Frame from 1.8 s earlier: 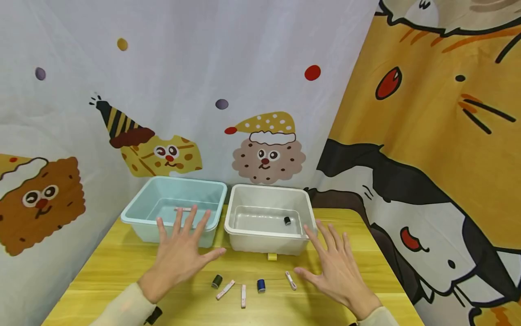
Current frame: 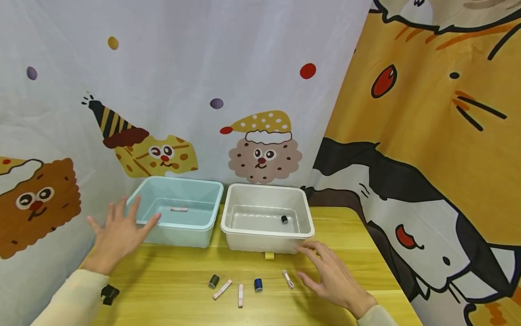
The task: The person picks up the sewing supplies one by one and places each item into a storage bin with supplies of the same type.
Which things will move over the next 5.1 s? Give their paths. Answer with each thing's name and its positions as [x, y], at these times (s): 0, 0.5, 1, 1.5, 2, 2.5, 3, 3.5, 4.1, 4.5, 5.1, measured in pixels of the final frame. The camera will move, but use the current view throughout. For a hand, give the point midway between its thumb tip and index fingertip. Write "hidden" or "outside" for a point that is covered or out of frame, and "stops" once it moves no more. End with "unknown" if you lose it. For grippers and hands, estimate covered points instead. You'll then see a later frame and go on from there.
right hand: [298, 263] [296, 265] [295, 267] [291, 274] [287, 281] [287, 283] [288, 283] [287, 282] [286, 283] [286, 283] [280, 275]

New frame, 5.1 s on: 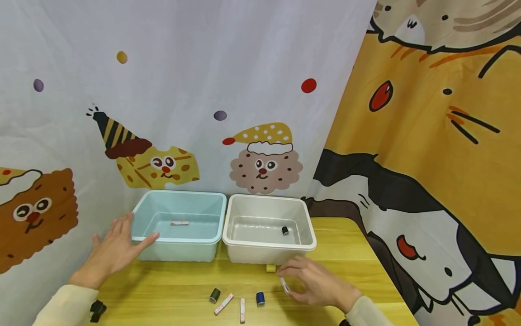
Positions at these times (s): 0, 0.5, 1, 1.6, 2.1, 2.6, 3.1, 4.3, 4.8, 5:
pale pink clip: [284, 284] [276, 275] [262, 257] [244, 236] [232, 223] [219, 212] [213, 208] [210, 224] stops
right hand: [283, 286] [274, 278] [260, 258] [243, 238] [230, 224] [217, 213] [212, 208] [208, 198] [211, 199] [213, 199]

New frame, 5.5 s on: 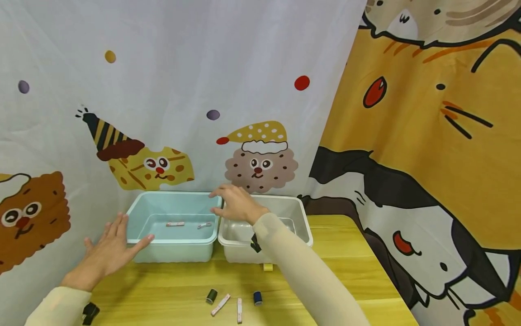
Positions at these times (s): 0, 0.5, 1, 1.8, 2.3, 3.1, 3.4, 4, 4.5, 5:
right hand: [210, 205] [219, 214] [229, 231] [246, 255] [252, 267] [251, 291] [252, 296] [253, 303] [253, 300] [252, 298]

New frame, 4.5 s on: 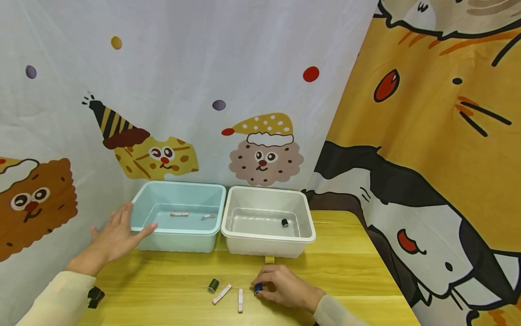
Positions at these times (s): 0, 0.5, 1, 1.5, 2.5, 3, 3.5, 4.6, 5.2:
blue thread spool: [258, 289] [256, 286] [255, 286] [254, 282] [258, 249] [258, 233] [261, 225] [255, 204] [256, 199]
right hand: [255, 292] [253, 290] [253, 289] [253, 284] [257, 252] [257, 235] [258, 225] [255, 204] [258, 201]

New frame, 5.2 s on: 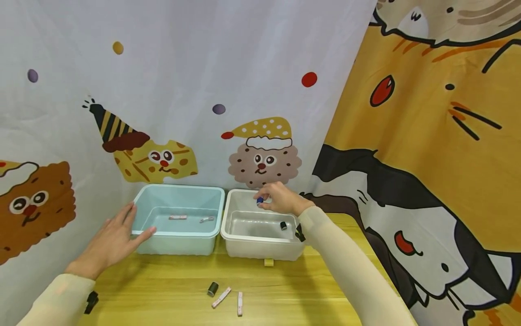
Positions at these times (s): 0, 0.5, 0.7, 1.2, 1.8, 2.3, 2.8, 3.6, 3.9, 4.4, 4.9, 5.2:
blue thread spool: [260, 201] [262, 215] [263, 221] stops
right hand: [257, 204] [260, 204] [261, 205] [263, 204] [263, 207] [264, 217] [258, 239] [248, 276] [243, 289] [240, 304] [237, 310] [239, 308]

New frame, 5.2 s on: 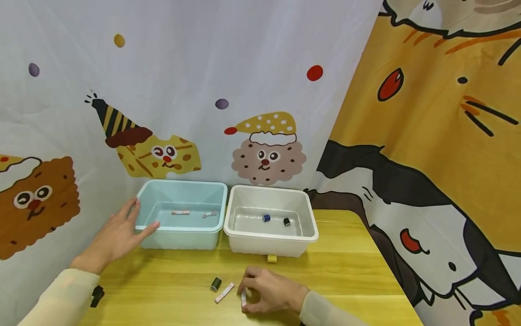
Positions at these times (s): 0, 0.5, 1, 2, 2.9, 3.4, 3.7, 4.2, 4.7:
pale pink clip: [243, 300] [243, 294] [243, 288] [239, 268] [229, 244] [221, 231] [218, 224] [211, 213] [203, 202]
right hand: [242, 305] [241, 300] [241, 291] [238, 272] [227, 247] [220, 234] [215, 226] [207, 215] [200, 205]

